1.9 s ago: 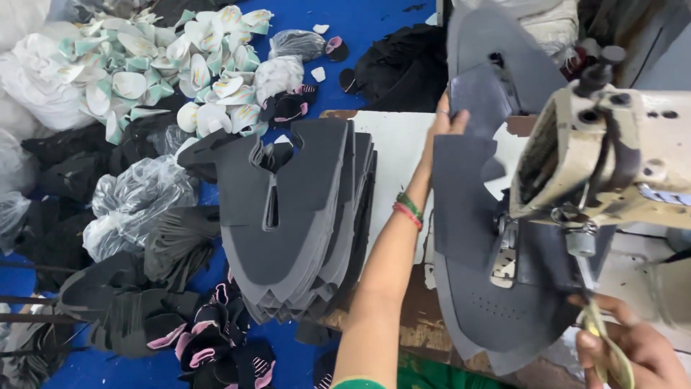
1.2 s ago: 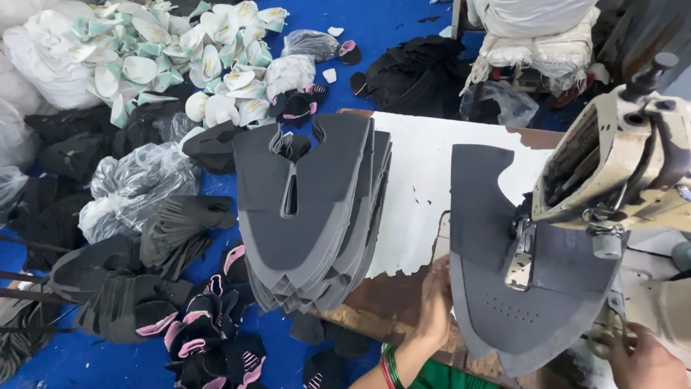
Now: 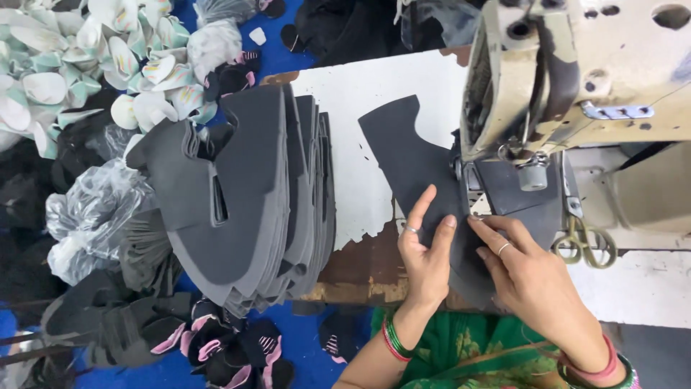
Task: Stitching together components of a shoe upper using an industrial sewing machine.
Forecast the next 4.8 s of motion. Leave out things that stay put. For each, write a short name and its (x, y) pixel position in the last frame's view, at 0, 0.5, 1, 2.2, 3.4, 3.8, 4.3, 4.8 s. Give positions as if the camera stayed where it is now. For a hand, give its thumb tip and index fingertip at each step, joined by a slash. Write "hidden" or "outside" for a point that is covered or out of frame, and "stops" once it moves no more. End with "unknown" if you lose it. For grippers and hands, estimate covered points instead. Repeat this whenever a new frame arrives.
dark grey shoe upper: (475, 205) (471, 201) (460, 186) (454, 181) (483, 198) (474, 196) (468, 199) (462, 199)
left hand: (453, 217)/(435, 188) (453, 210)/(436, 183) (447, 193)/(432, 167) (445, 157)/(456, 136) (468, 220)/(437, 185) (458, 202)/(434, 160) (445, 195)/(442, 136) (433, 187)/(432, 173)
right hand: (482, 254)/(472, 219) (476, 248)/(472, 213) (472, 232)/(468, 199) (466, 223)/(465, 187) (515, 230)/(477, 196) (509, 224)/(474, 187) (469, 221)/(467, 192) (468, 243)/(471, 220)

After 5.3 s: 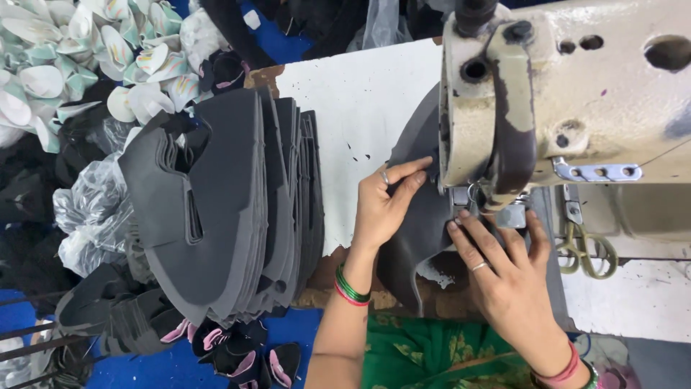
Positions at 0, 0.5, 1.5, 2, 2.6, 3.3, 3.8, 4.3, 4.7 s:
dark grey shoe upper: (453, 200) (444, 185) (416, 214) stops
dark grey shoe upper: (197, 207) (197, 207) (197, 207) (197, 207) (197, 207) (197, 207) (197, 207) (178, 220) (179, 261)
left hand: (421, 174)/(425, 162) (414, 151)/(420, 138) (344, 346)/(342, 350) unknown
right hand: (475, 263)/(452, 226) (478, 245)/(456, 211) (541, 294)/(544, 280) (507, 289)/(505, 276) (504, 284)/(502, 271) (501, 282)/(498, 270) (496, 279)/(493, 269) (495, 279)/(492, 270) (493, 297)/(489, 284)

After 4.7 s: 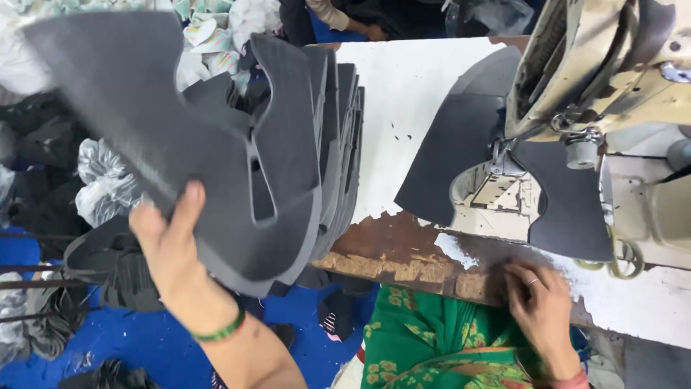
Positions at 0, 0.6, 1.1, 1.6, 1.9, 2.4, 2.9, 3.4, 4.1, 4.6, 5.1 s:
brass-handled scissors: (618, 255) (618, 255) (618, 255) (618, 255) (618, 255) (618, 255) (618, 255) (618, 255) (618, 255) (592, 230) (631, 241)
dark grey shoe upper: (491, 140) (491, 140) (491, 140) (491, 140) (491, 140) (491, 140) (491, 140) (491, 140) (430, 160) (407, 167) (417, 162)
dark grey shoe upper: (243, 178) (493, 263) (513, 252) (515, 246) (507, 235) (487, 204) (492, 202) (493, 191) (495, 214) (493, 200) (493, 200)
left hand: (204, 189)/(192, 175) (444, 275)/(447, 253) (463, 245)/(459, 229) (468, 242)/(459, 227) (462, 230)/(454, 216) (446, 191)/(438, 176) (454, 188)/(447, 178) (450, 178)/(440, 166) (428, 162)/(425, 150) (404, 114)/(415, 112) (442, 62)/(451, 64)
right hand: (516, 282)/(513, 268) (540, 313)/(598, 276) (549, 290)/(586, 264) (548, 286)/(592, 256) (541, 267)/(580, 237) (523, 223)/(542, 212) (527, 226)/(545, 210) (520, 218)/(543, 201) (548, 229)/(555, 226) (590, 255)/(616, 235) (677, 277)/(618, 248)

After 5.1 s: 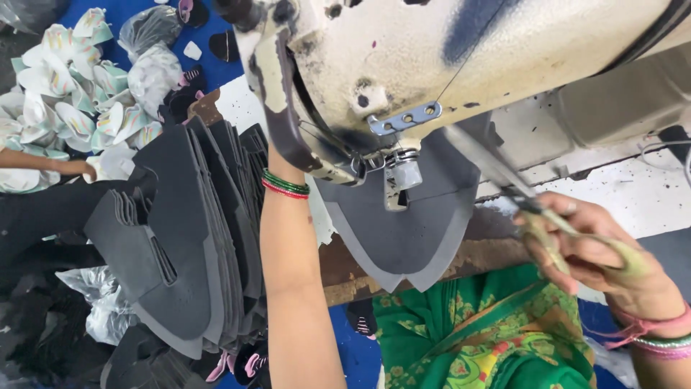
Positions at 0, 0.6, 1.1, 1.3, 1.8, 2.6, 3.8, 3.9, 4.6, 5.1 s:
brass-handled scissors: (534, 207) (495, 195) (540, 153) (550, 176) stops
dark grey shoe upper: (397, 203) (397, 203) (397, 183) (396, 185) (388, 189) (389, 241) (397, 177) (395, 175) (396, 183) (395, 185)
left hand: (305, 56)/(318, 50) (311, 45)/(303, 25) (350, 207)/(322, 169) (374, 206)/(349, 173) (377, 202)/(347, 172) (355, 172)/(346, 154) (408, 205)/(369, 181) (401, 203)/(366, 179) (371, 188)/(346, 142) (370, 181)/(338, 128)
right hand: (589, 236)/(530, 212) (495, 235)/(477, 195) (526, 194)/(536, 166) (421, 242)/(407, 209) (401, 234)/(384, 199) (416, 217)/(405, 193) (420, 199)/(385, 177) (417, 200)/(385, 178) (413, 199)/(383, 178) (401, 200)/(399, 177)

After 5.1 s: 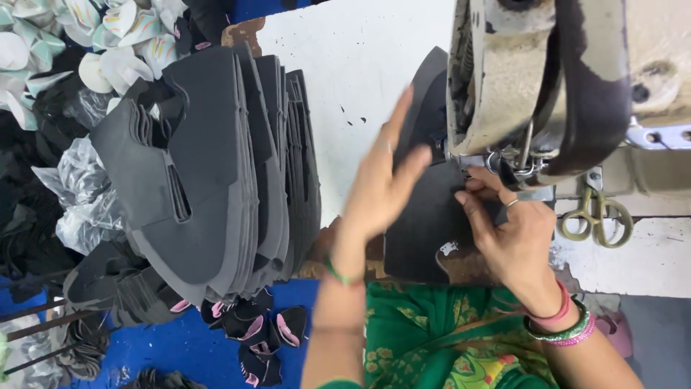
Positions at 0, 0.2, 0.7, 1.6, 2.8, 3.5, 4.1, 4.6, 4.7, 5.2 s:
dark grey shoe upper: (453, 178) (451, 177) (453, 173) (436, 148) (448, 56) stops
dark grey shoe upper: (181, 186) (181, 186) (181, 186) (181, 186) (175, 197) (138, 219) (391, 319) (504, 263) (506, 252) (491, 208)
left hand: (442, 167)/(429, 99) (429, 171)/(422, 144) (427, 144)/(430, 128) (423, 99)/(426, 81) (166, 204)/(113, 223) (149, 218)/(8, 238) (302, 363)/(295, 332) (450, 233)/(447, 221) (450, 220)/(446, 207) (433, 185)/(424, 171)
right hand: (465, 196)/(474, 171) (461, 202)/(470, 187) (458, 231)/(458, 205) (489, 197)/(468, 170) (487, 253)/(491, 242) (487, 260)/(490, 246) (464, 315)/(457, 270) (553, 283)/(609, 233) (550, 266)/(594, 216) (528, 215)/(573, 164)

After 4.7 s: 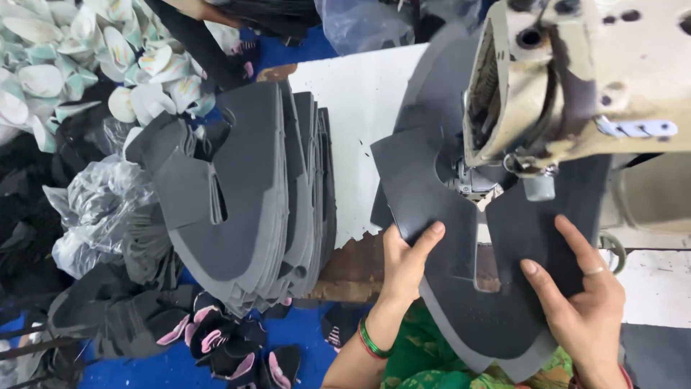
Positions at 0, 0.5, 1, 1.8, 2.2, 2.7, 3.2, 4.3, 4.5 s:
brass-handled scissors: (611, 251) (611, 251) (611, 251) (570, 219) (568, 221) (603, 230) (528, 206) (551, 206) (551, 206)
dark grey shoe upper: (441, 97) (441, 97) (441, 97) (394, 148) (373, 170) (375, 152) (373, 151) hidden hidden
dark grey shoe upper: (486, 246) (472, 209) (469, 199) (479, 185) (479, 185) (479, 185) (479, 185) (456, 201) (452, 197)
left hand: (440, 224)/(436, 217) (425, 197)/(417, 187) (422, 187)/(414, 176) (361, 156)/(370, 144) (405, 85)/(406, 54) (421, 77)/(424, 44) (430, 76)/(430, 34) (433, 217)/(417, 187) (434, 218)/(419, 192)
right hand: (524, 264)/(556, 221) (504, 223)/(537, 180) (497, 216)/(530, 173) (573, 225)/(577, 212) (559, 243)/(590, 220) (624, 275)/(589, 241) (537, 212)/(516, 218) (522, 237)/(526, 215) (473, 245)/(472, 215)

